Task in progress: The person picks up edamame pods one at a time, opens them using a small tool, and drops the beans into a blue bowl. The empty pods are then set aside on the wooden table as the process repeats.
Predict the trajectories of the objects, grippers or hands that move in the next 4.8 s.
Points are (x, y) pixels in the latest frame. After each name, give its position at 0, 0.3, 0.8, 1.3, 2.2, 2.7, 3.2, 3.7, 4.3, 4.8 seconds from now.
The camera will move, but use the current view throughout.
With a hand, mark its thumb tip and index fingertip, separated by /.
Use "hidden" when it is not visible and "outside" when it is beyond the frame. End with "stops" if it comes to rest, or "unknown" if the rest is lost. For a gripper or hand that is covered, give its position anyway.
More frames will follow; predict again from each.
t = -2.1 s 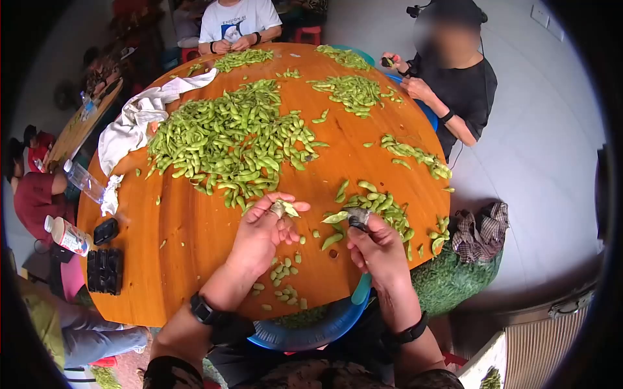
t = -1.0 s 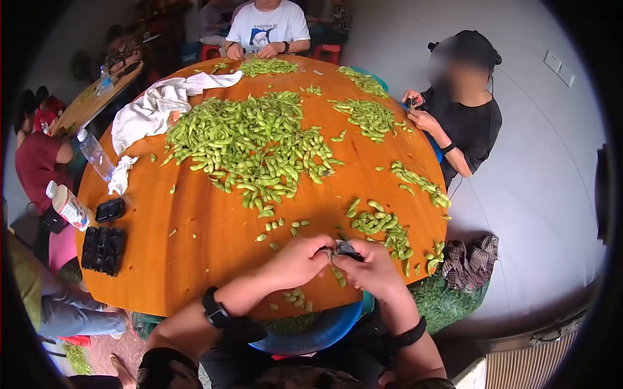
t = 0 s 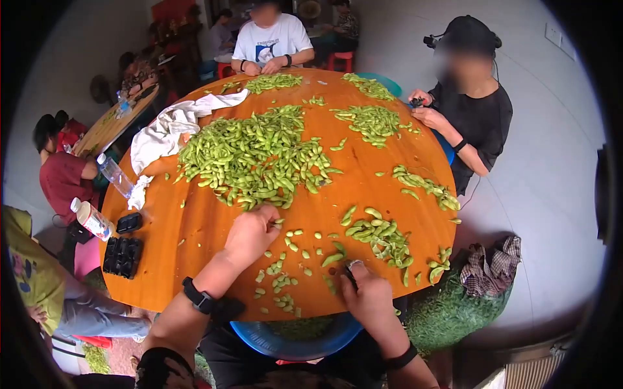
small teal-handled shelling tool: (355, 285) (362, 278) (364, 294) (355, 294) (338, 277) (339, 270) (372, 254) (368, 251) hidden hidden
green edamame pod: (278, 222) (331, 227) (339, 251) (332, 252) (314, 256) hidden hidden hidden hidden hidden
handful of shelled beans: (281, 275) (281, 275) (281, 275) (281, 275) (281, 275) (273, 274) (295, 269) (314, 276) (304, 272) (307, 275)
left hand: (273, 225)/(271, 220) (326, 233)/(327, 228) (325, 260)/(347, 242) (322, 265)/(336, 243) (308, 258)/(315, 253) (267, 296)/(259, 254) (300, 279)/(280, 222) (316, 280)/(323, 249) (306, 278)/(318, 260) (314, 282)/(320, 251)
right hand: (346, 277)/(352, 273) (356, 275)/(360, 270) (348, 267)/(345, 273) (342, 261)/(339, 264) (324, 268)/(320, 260) (326, 276)/(331, 256) (336, 239)/(336, 232) (331, 238)/(332, 231) (333, 327)/(336, 321) (302, 372)/(305, 369)

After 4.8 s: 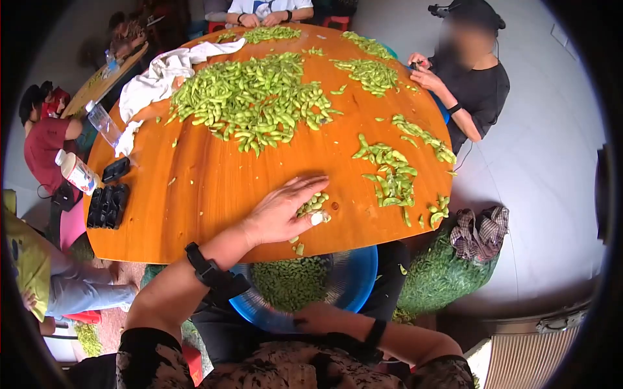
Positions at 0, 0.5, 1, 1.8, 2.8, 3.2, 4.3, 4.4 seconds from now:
handful of shelled beans: (313, 204) (315, 205) (315, 205) (301, 209) hidden hidden hidden hidden
green edamame pod: hidden hidden hidden hidden hidden (281, 110) (326, 174) (326, 174)
left hand: (319, 215)/(326, 182) (313, 214)/(322, 192) (312, 213)/(322, 196) (301, 190)/(318, 181) (312, 262)/(318, 255) (277, 129)/(287, 121) (319, 184)/(334, 164) (318, 185)/(332, 167)
right hand: (298, 327)/(300, 323) (328, 277)/(329, 278) (330, 271)/(328, 270) (326, 271)/(326, 269) (382, 181)/(384, 174) (368, 184)/(368, 177) (334, 196)/(331, 196) (334, 196)/(330, 195)

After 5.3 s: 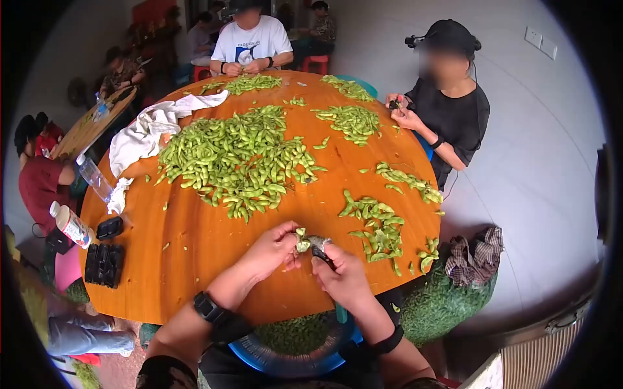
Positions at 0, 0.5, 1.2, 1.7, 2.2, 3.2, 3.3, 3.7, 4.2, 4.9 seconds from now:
small teal-handled shelling tool: (338, 290) (340, 288) (328, 288) (336, 287) (337, 287) (367, 281) (385, 271) stops
green edamame pod: (302, 237) (313, 241) (305, 239) (317, 236) (321, 238) (344, 237) (367, 223) hidden hidden hidden
bunch of green edamame pods: hidden hidden hidden hidden hidden hidden (201, 184) (199, 173) (279, 214) (276, 220)
left hand: (297, 238)/(304, 236) (307, 240)/(313, 237) (307, 240)/(310, 236) (299, 241)/(307, 229) (302, 243)/(303, 233) (305, 249)/(314, 249) (299, 248)/(304, 246) (192, 172)/(186, 159) (266, 211)/(264, 194) (161, 186)/(160, 183)
right hand: (315, 261)/(309, 254) (321, 255)/(319, 254) (313, 253)/(312, 247) (325, 247)/(325, 244) (319, 251)/(324, 258) (348, 246)/(352, 249) (370, 236)/(372, 236) (377, 239)/(375, 237) stops

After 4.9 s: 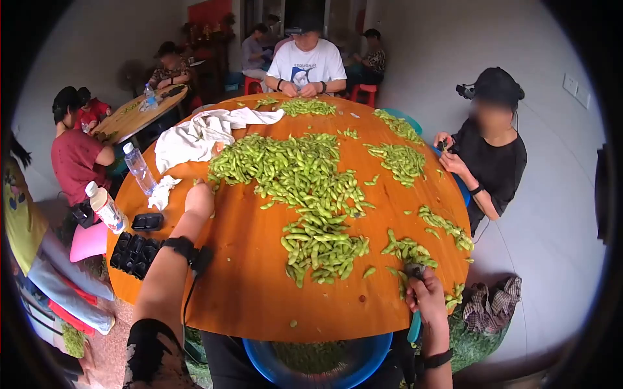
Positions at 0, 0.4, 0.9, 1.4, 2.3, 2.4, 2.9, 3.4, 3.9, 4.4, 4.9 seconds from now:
small teal-handled shelling tool: (417, 309) (372, 332) (368, 344) (357, 346) (360, 340) (362, 341) (414, 330) (391, 349) (385, 344) (383, 339) (406, 339)
green edamame pod: (198, 183) (333, 279) (345, 296) (341, 294) (340, 291) (343, 293) (369, 324) hidden hidden hidden hidden
green edamame pod: hidden hidden hidden hidden hidden hidden (368, 254) (370, 302) (366, 303) (365, 294) hidden
left hand: (210, 194)/(210, 191) (328, 292)/(336, 277) (338, 305)/(356, 286) (335, 306)/(349, 289) (328, 295)/(339, 293) (322, 296)/(333, 294) (370, 277)/(368, 268) (361, 307)/(372, 295) (365, 311)/(372, 299) (347, 300)/(353, 290) (361, 330)/(374, 321)
right hand: (413, 280)/(412, 275) (355, 303)/(352, 302) (352, 314)/(351, 318) (347, 309)/(344, 306) (350, 308)/(346, 300) (352, 310)/(349, 300) (412, 302)/(411, 300) (381, 318)/(373, 316) (371, 313)/(364, 304) (373, 309)/(369, 299) (400, 311)/(400, 309)

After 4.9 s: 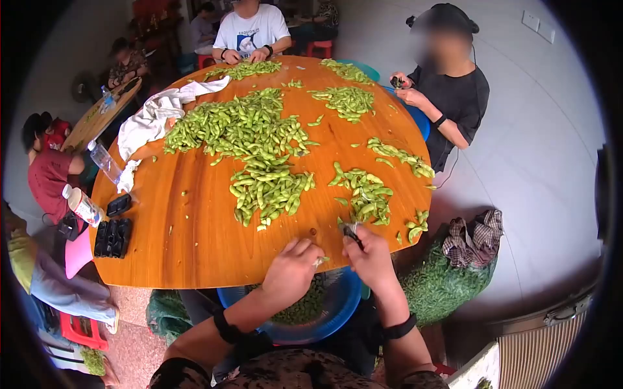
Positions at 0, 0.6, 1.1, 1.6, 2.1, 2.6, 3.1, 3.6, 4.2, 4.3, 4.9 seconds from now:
small teal-handled shelling tool: (363, 269) (377, 256) (332, 280) (322, 283) (321, 285) (322, 286) (340, 265) (343, 254) (321, 265) (321, 272) (326, 283)
green edamame pod: hidden (268, 216) (280, 232) (294, 241) (291, 244) (291, 243) (318, 228) (327, 222) hidden hidden hidden
green edamame pod: hidden hidden hidden hidden hidden hidden hidden (279, 196) (293, 223) (291, 230) (293, 240)
left hand: (314, 264)/(324, 253) (276, 224)/(276, 215) (275, 239)/(273, 230) (286, 250)/(294, 227) (286, 255)/(293, 236) (290, 247)/(297, 236) (279, 245)/(285, 236) (287, 214)/(285, 207) (291, 231)/(293, 222) (292, 236)/(295, 228) (288, 249)/(292, 229)
right hand: (349, 239)/(350, 237) (372, 224)/(369, 213) (312, 250)/(310, 248) (300, 253)/(299, 260) (302, 255)/(294, 247) (299, 258)/(294, 247) (325, 241)/(324, 230) (334, 236)/(336, 227) (301, 243)/(301, 233) (300, 245)/(298, 238) (301, 255)/(296, 255)

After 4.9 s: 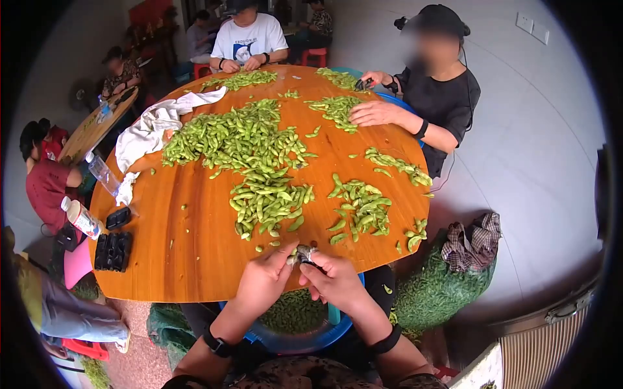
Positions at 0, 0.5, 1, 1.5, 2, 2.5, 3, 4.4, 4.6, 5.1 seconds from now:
small teal-handled shelling tool: (329, 295) (327, 296) (326, 294) (360, 261) (326, 286) (324, 290) (327, 293) (320, 277) (318, 282) (311, 284)
green edamame pod: hidden hidden hidden (267, 233) (290, 236) (297, 245) (298, 245) hidden hidden hidden
left hand: (291, 263)/(294, 243) (291, 263)/(296, 250) (290, 263)/(294, 251) (278, 258)/(284, 247) (283, 244)/(287, 235) (288, 253)/(296, 242) (294, 259)/(296, 243) (275, 246)/(287, 220) (276, 248)/(286, 224) (279, 250)/(280, 230)
right hand: (303, 268)/(299, 268) (307, 265)/(300, 259) (305, 270)/(301, 263) (350, 246)/(349, 237) (304, 257)/(301, 252) (307, 259)/(299, 254) (308, 262)/(302, 258) (297, 245)/(292, 244) (294, 250)/(289, 249) (289, 249)/(287, 254)

